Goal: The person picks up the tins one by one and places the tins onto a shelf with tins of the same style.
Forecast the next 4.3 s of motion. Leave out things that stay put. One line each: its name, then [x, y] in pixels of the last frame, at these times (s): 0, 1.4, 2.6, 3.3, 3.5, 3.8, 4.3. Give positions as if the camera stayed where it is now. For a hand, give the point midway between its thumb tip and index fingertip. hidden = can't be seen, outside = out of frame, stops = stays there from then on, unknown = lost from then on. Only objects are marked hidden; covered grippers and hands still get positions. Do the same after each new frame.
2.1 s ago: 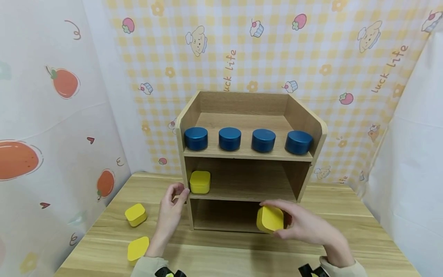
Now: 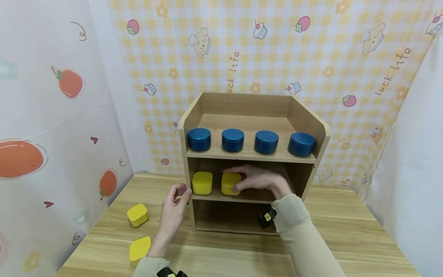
right hand: [224, 181] [245, 184] [308, 191] [300, 203] stops

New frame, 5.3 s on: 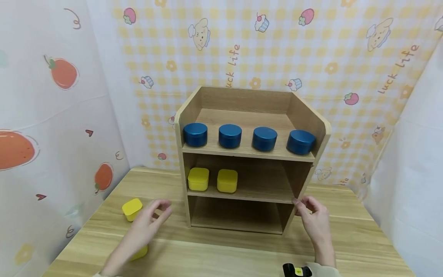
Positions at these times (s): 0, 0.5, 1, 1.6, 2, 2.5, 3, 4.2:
yellow square tin: [138, 251] [138, 251] [135, 245] [136, 245] [136, 245] [137, 245] [143, 242] [218, 213]
left hand: [169, 209] [146, 232] [138, 241] [136, 244] [136, 245] [137, 244] [144, 242] [222, 213]

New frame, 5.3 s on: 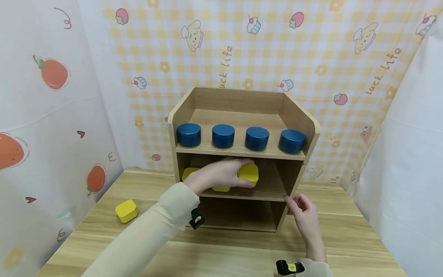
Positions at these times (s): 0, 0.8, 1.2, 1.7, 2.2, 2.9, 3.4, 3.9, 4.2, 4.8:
left hand: [253, 174] [254, 179] [254, 180] [258, 177] [237, 185] [174, 191] [140, 192] [121, 199] [121, 204] [125, 209]

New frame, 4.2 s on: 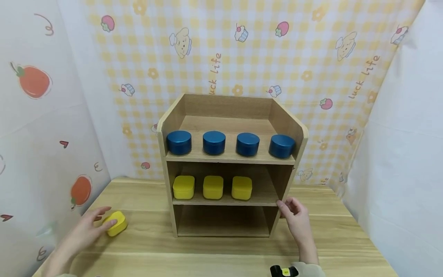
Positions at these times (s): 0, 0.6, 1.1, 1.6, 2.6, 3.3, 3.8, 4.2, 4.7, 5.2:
yellow square tin: [115, 223] [115, 223] [115, 223] [115, 223] [146, 215] [160, 222] [176, 227] [198, 227] [231, 213] [255, 189]
left hand: [109, 216] [113, 221] [113, 223] [113, 223] [145, 216] [160, 222] [177, 227] [200, 227] [231, 214] [256, 190]

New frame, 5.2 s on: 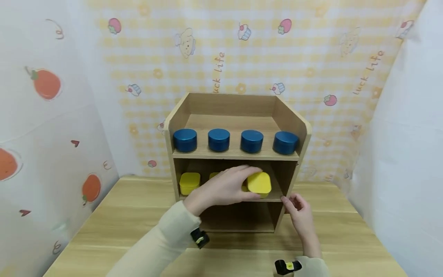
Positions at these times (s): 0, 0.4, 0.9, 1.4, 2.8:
yellow square tin: [259, 185] [273, 177] [276, 182] stops
left hand: [261, 186] [274, 176] [277, 178] [277, 183] [281, 179]

